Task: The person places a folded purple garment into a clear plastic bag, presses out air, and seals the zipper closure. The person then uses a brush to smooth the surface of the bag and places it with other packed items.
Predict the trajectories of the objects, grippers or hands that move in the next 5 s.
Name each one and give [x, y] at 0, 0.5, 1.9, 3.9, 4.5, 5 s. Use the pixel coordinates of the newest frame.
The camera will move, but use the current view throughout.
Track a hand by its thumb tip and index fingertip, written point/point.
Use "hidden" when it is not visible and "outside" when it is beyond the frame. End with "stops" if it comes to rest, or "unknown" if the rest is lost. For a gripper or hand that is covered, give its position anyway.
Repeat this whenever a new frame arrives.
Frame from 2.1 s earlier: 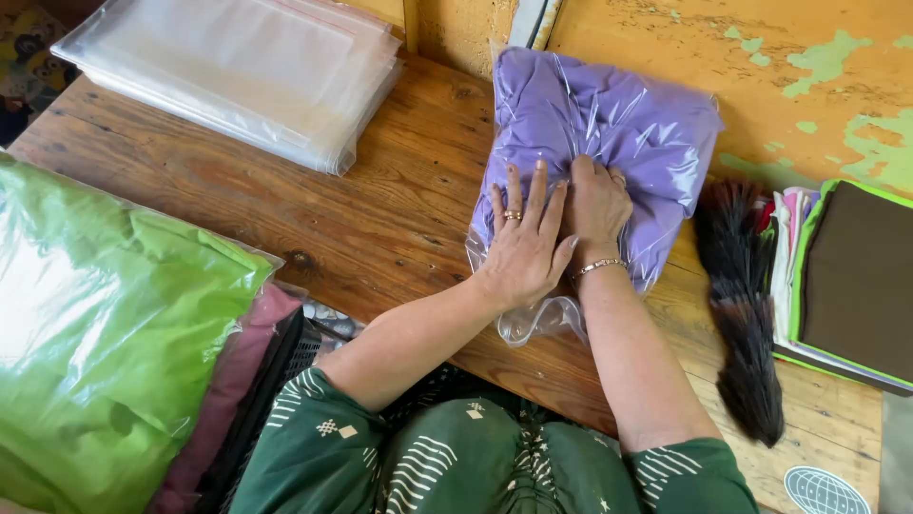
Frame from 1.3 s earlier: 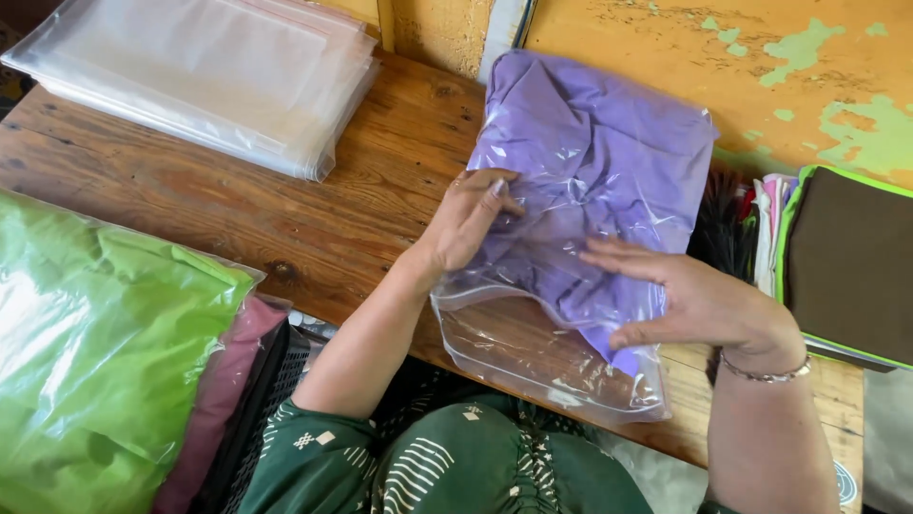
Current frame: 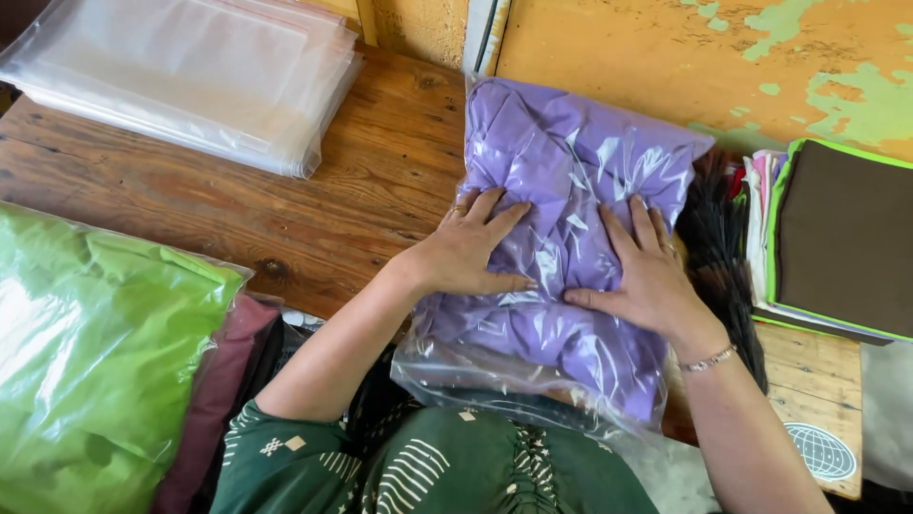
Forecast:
clear plastic zip bag: [559, 257] [566, 267] [562, 261] [552, 289] [544, 268] [598, 249]
folded purple garment: [565, 240] [569, 253] [562, 248] [556, 267] [547, 248] [604, 233]
left hand: [530, 292]/[528, 206] [598, 160]/[576, 90] [577, 189]/[563, 151] [588, 219]/[572, 172] [473, 265]/[437, 238] [495, 182]/[469, 129]
right hand: [561, 299]/[601, 206] [637, 155]/[666, 123] [587, 177]/[617, 151] [601, 393]/[628, 335] [628, 277]/[656, 268] [708, 243]/[729, 230]

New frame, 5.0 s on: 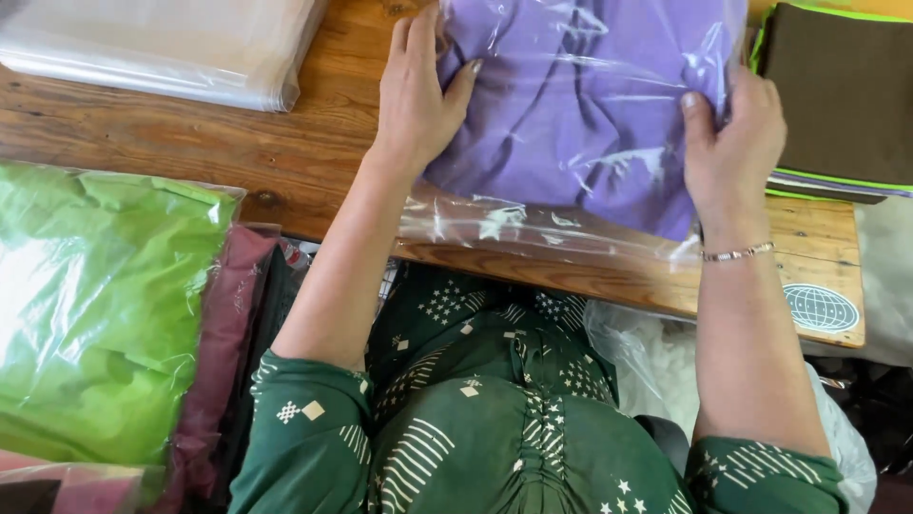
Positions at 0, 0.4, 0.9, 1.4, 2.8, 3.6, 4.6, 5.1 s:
clear plastic zip bag: [578, 114] [543, 138] stops
folded purple garment: [582, 97] [546, 122] stops
left hand: [470, 68]/[436, 10] [540, 234]/[533, 164] [542, 278]/[549, 194] [549, 251]/[563, 203] [612, 234]/[626, 213] [599, 260]/[593, 257] [601, 259]/[590, 259] [607, 263]/[597, 248]
right hand: [687, 103]/[707, 85] [618, 265]/[638, 208] [628, 301]/[630, 265] [622, 286]/[632, 264] [653, 256]/[654, 253] [653, 268]/[653, 268] [655, 273]/[657, 273] [647, 271]/[649, 264]

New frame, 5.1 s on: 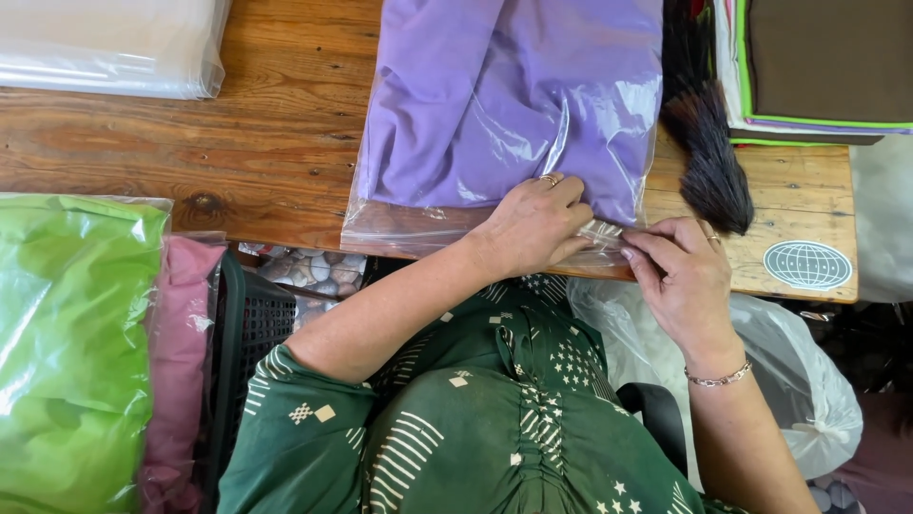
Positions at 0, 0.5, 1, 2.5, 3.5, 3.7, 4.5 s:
clear plastic zip bag: [509, 107] [508, 104] [510, 88] stops
left hand: [586, 242]/[575, 226] [587, 241]/[573, 225] [573, 180]/[581, 142] [576, 222]/[578, 219] [585, 223]/[585, 226] stops
right hand: [628, 248]/[630, 240] [633, 227]/[635, 230] [630, 195]/[623, 186] [628, 217]/[625, 215] [602, 233]/[621, 214] [600, 233]/[611, 211] [596, 233]/[595, 222]

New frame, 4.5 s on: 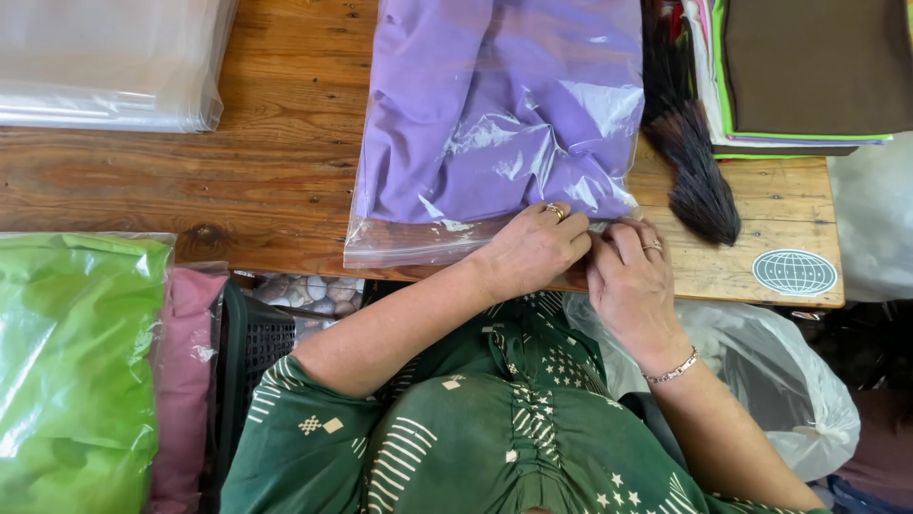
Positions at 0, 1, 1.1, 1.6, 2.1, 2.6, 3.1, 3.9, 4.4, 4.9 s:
clear plastic zip bag: [499, 117] [500, 120] [502, 121] [501, 123] [500, 112] [497, 107] [500, 102] [499, 123] [465, 179] [522, 196]
folded purple garment: [501, 100] [501, 104] [504, 104] [503, 106] [501, 94] [497, 89] [501, 82] [514, 106] [484, 170] [538, 197]
left hand: [578, 238]/[576, 243] [580, 241]/[578, 243] [579, 241]/[575, 243] [566, 238]/[566, 241] [570, 213]/[566, 144] [563, 218]/[551, 151] [545, 210]/[537, 154] [469, 153]/[475, 161] [440, 192]/[421, 132] [362, 200]/[417, 157]
right hand: [591, 248]/[589, 237] [591, 253]/[596, 242] [604, 254]/[611, 240] [611, 259]/[626, 246] [618, 197]/[640, 158] [538, 135]/[560, 82] [533, 128]/[559, 87] [530, 152]/[534, 147] [633, 141]/[654, 106] [663, 216]/[682, 218]

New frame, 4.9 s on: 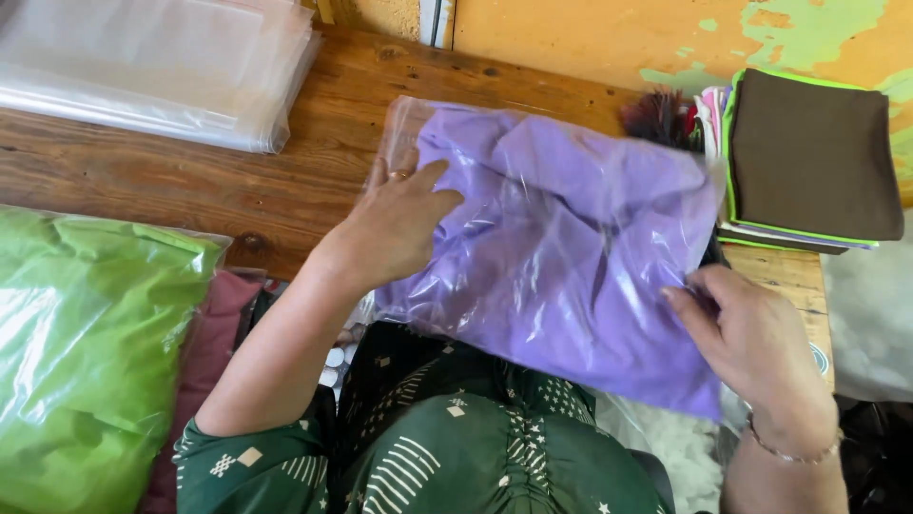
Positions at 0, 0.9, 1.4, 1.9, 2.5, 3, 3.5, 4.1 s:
clear plastic zip bag: [549, 250] [519, 245] [517, 245] [516, 244] [519, 239] [528, 247] [605, 276] [611, 264]
folded purple garment: [564, 253] [533, 248] [528, 248] [527, 248] [530, 242] [539, 251] [616, 280] [622, 269]
left hand: [408, 234]/[460, 204] [545, 242]/[530, 179] [543, 238]/[528, 178] [546, 240]/[530, 176] [531, 244]/[525, 179] [566, 238]/[549, 178] [642, 272]/[632, 202] [588, 249]/[575, 178]
right hand: [675, 284]/[691, 289] [559, 256]/[587, 198] [557, 256]/[585, 198] [544, 185]/[569, 125] [512, 200]/[534, 156] [596, 188]/[612, 157] [684, 235]/[710, 190] [568, 145]/[584, 124]

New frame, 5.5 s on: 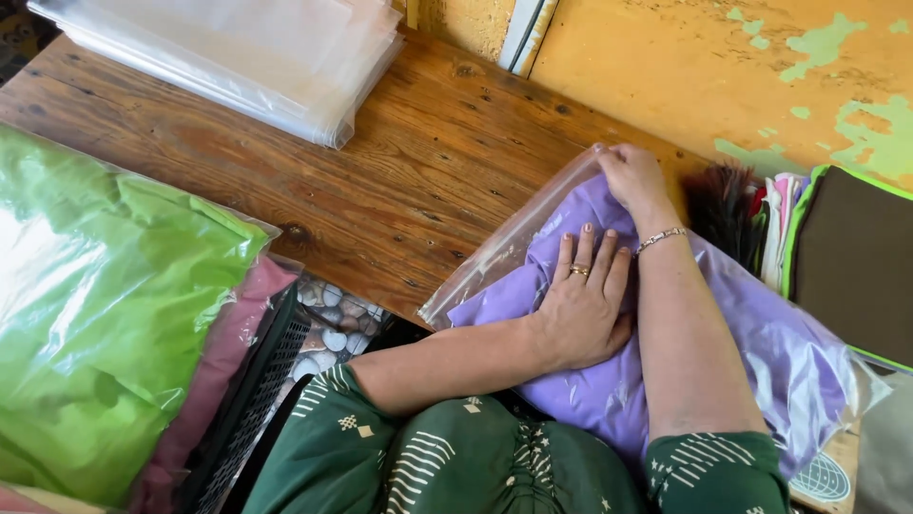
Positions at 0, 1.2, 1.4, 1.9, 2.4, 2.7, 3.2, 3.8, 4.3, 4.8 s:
clear plastic zip bag: [649, 336] [644, 305] stops
folded purple garment: [659, 341] [651, 309] stops
left hand: [625, 323]/[626, 248] [597, 159]/[601, 161] [588, 158]/[591, 162] [594, 149]/[585, 158] [604, 173]/[593, 192] [616, 208]/[599, 221] [596, 203]/[616, 190] [626, 172]/[614, 176] [602, 173]/[591, 146] [611, 167]/[605, 162]
right hand: [591, 146]/[601, 151] [613, 135]/[613, 136] [625, 132]/[644, 118] [614, 173]/[610, 166] [619, 156]/[615, 158] [625, 165]/[620, 153] [629, 144]/[625, 149] [634, 141]/[637, 143] stops

